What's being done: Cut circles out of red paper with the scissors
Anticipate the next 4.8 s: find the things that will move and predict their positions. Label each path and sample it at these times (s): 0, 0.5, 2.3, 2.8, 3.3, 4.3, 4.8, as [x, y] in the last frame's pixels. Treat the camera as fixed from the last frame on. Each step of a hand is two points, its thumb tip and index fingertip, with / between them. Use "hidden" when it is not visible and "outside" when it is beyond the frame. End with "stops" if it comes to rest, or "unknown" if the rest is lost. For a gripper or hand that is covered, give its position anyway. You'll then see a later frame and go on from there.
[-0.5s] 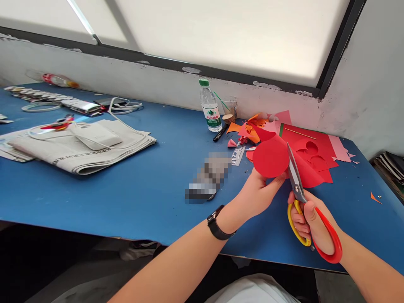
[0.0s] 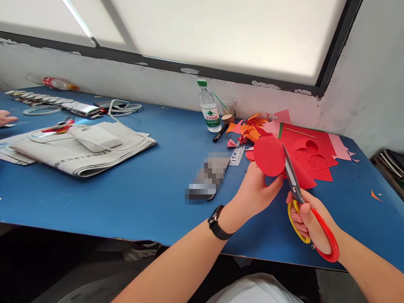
scissors with red and yellow handles: [301, 203] [301, 202] hidden [299, 212] [299, 213] [297, 208] [297, 206]
red paper sheet with round cut: [281, 160] [282, 160] [287, 165] [290, 168] [277, 165] [274, 172] [274, 172]
left hand: [288, 176]/[285, 173] [276, 168]/[272, 157] [271, 165]/[273, 160] [273, 165]/[274, 160] [266, 164]/[266, 157] [266, 166]/[266, 162] [269, 164]/[270, 163]
right hand: [301, 202]/[288, 206] [291, 207]/[287, 204] unknown

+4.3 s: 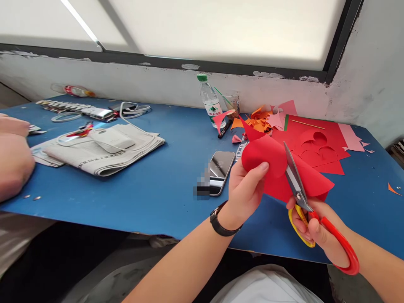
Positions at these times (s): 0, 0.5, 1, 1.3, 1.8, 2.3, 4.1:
scissors with red and yellow handles: [305, 205] [305, 203] [306, 200] [305, 202] [303, 202] [304, 201] [301, 186]
red paper sheet with round cut: [279, 167] [279, 167] [264, 165] [268, 168] [257, 154] [276, 165] [279, 160]
left hand: [270, 161]/[270, 156] [274, 159]/[274, 157] [266, 156]/[268, 159] [261, 154]/[265, 155] [272, 165]/[272, 157] [269, 162]/[274, 163] [271, 166]/[269, 166]

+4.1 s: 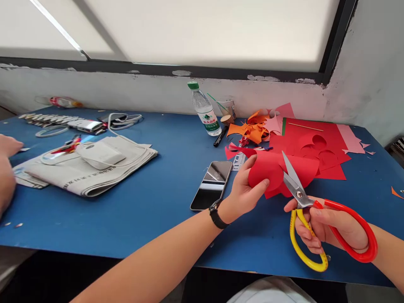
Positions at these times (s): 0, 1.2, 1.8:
scissors with red and yellow handles: [304, 200] [321, 205] [322, 213]
red paper sheet with round cut: [279, 172] [284, 180] [278, 178]
left hand: [271, 179]/[269, 178] [268, 197]/[264, 201] [272, 173]/[259, 176]
right hand: [306, 210]/[286, 212] [336, 222]/[306, 209] [335, 240]/[309, 212]

